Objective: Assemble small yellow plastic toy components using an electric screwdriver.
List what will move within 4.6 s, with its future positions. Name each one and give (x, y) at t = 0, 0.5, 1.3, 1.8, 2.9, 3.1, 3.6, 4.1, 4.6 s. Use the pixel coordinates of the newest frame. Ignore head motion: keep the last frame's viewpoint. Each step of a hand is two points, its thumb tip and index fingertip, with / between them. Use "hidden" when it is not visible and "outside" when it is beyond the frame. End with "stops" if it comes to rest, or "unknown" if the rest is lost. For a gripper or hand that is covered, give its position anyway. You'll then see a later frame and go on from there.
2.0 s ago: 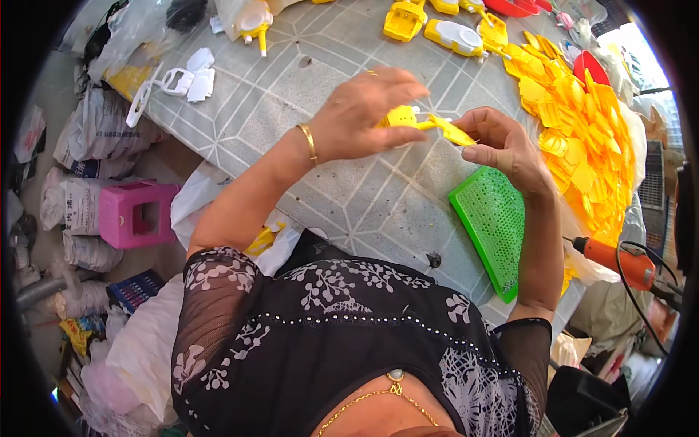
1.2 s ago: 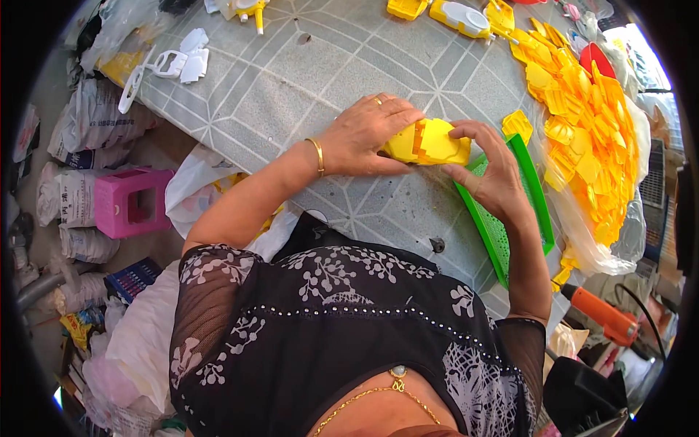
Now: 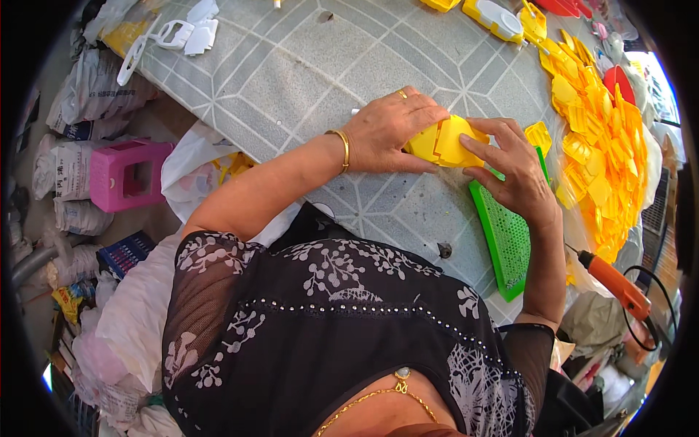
orange electric screwdriver: (617, 285) (617, 285) (617, 285) (617, 285) (621, 271) (615, 275) (603, 254) (597, 242) (599, 240)
left hand: (428, 164)/(450, 116) (429, 166)/(451, 114) (434, 167)/(456, 119) (422, 160)/(441, 110) (444, 169)/(462, 117) (442, 170)/(462, 118) (443, 161)/(464, 115) stops
right hand: (473, 171)/(464, 138) (475, 172)/(463, 141) (465, 169)/(456, 134) (587, 322)/(593, 322) (608, 270)/(625, 227) (606, 289)/(620, 253) (590, 238)/(593, 224) (588, 218)/(583, 227) (595, 215)/(587, 227)

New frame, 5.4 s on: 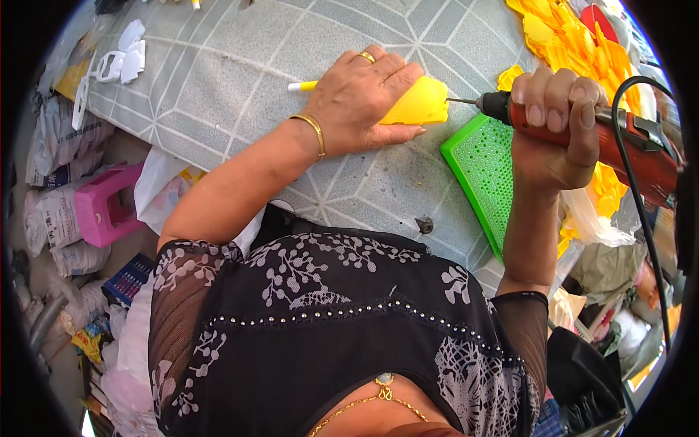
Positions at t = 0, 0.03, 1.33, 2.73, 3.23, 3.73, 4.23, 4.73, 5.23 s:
orange electric screwdriver: (590, 133) (589, 132) (557, 131) (609, 308) stops
yellow toy phone body: hidden hidden hidden outside (377, 75) (373, 97) (364, 85) (359, 81) (358, 80)
yellow battery cover: (510, 78) (510, 78) (510, 78) (510, 78) (511, 72) (427, 42) (435, 83) (402, 100) (401, 99)
green perforated screw tray: (489, 175) (489, 175) (489, 175) (489, 175) (489, 175) (489, 175) (489, 175) (511, 174) (514, 177)
left hand: (412, 128)/(419, 72) (412, 127)/(419, 72) (416, 135)/(432, 83) outside (377, 60)/(346, 43) (425, 30)/(428, 6) (373, 101)/(401, 41) (365, 113)/(391, 60) (366, 114)/(390, 63)
right hand: (581, 104)/(573, 125) (580, 104)/(572, 125) (529, 101)/(534, 110) (548, 155)/(549, 153) (506, 70)/(514, 61) (440, 96)/(458, 40) (422, 108)/(449, 71) (402, 129)/(416, 85) (405, 130)/(411, 84)

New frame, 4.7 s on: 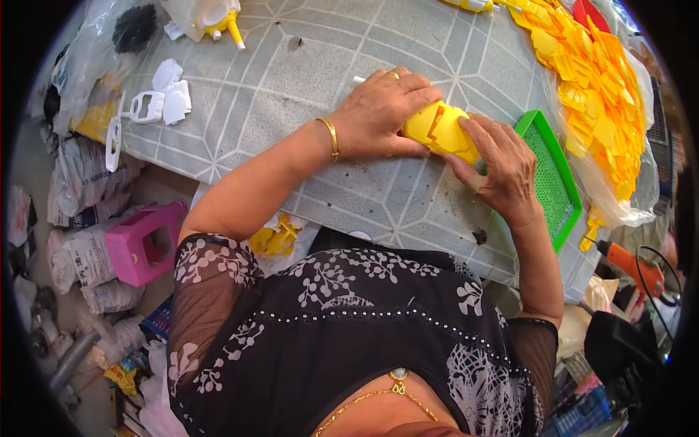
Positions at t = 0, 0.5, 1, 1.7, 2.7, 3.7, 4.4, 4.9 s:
orange electric screwdriver: (632, 265) (632, 265) (632, 265) (632, 265) (632, 265) (645, 241) (637, 216) (633, 212)
yellow toy phone body: (421, 120) (420, 119) (418, 122) (417, 124) (420, 129) (429, 143) (449, 162) (451, 161)
yellow battery cover: (454, 132) (452, 130) (453, 132) (452, 133) (449, 137) (453, 149) (470, 162) (471, 160)
left hand: (422, 146)/(440, 97) (424, 147)/(441, 100) (425, 152)/(441, 102) (424, 151)/(439, 103) (434, 161)/(445, 108) (425, 168)/(441, 120) (450, 183)/(459, 134) (454, 182)/(462, 135)
right hand: (455, 157)/(466, 119) (457, 157)/(462, 119) (463, 164)/(455, 122) (463, 166)/(454, 125) (459, 168)/(459, 117) (637, 221)/(640, 210) (608, 163)/(609, 169) (601, 158)/(600, 167)

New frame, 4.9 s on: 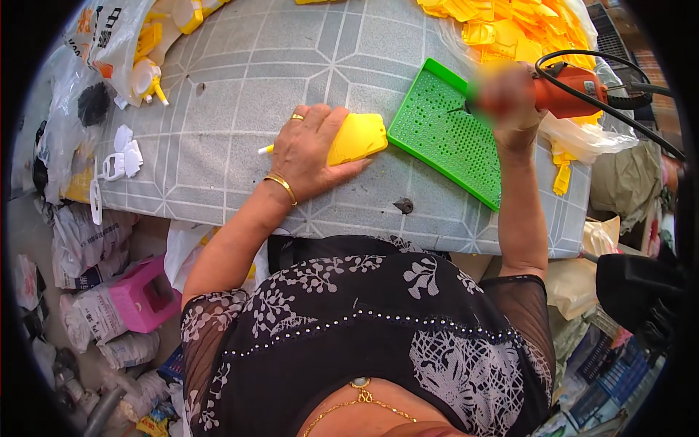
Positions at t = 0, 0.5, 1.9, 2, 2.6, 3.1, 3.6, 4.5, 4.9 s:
orange electric screwdriver: (544, 94) (531, 97) (435, 82) (434, 82) (416, 86) (333, 123) (554, 65) (610, 141) (610, 141)
yellow toy phone body: (336, 140) (338, 138) (339, 140) (339, 140) (338, 139) (352, 132) (310, 102) (266, 173) (217, 246)
yellow battery cover: (366, 133) (366, 131) (368, 133) (367, 133) (368, 133) (376, 129) (330, 97) (286, 158) (225, 232)
left hand: (360, 160)/(346, 113) (361, 159)/(345, 111) (362, 161)/(348, 111) (362, 161)/(348, 111) (363, 158)/(348, 112) (369, 151)/(359, 112) (348, 127)/(312, 89) (302, 186)/(249, 148) (248, 249)/(196, 236)
right hand: (506, 71)/(514, 83) (501, 80)/(510, 90) (455, 74)/(471, 85) (456, 75)/(471, 85) (441, 81)/(452, 86) (418, 67)/(431, 74) (548, 20)/(540, 23) (539, 138)/(546, 127) (520, 158)/(542, 144)

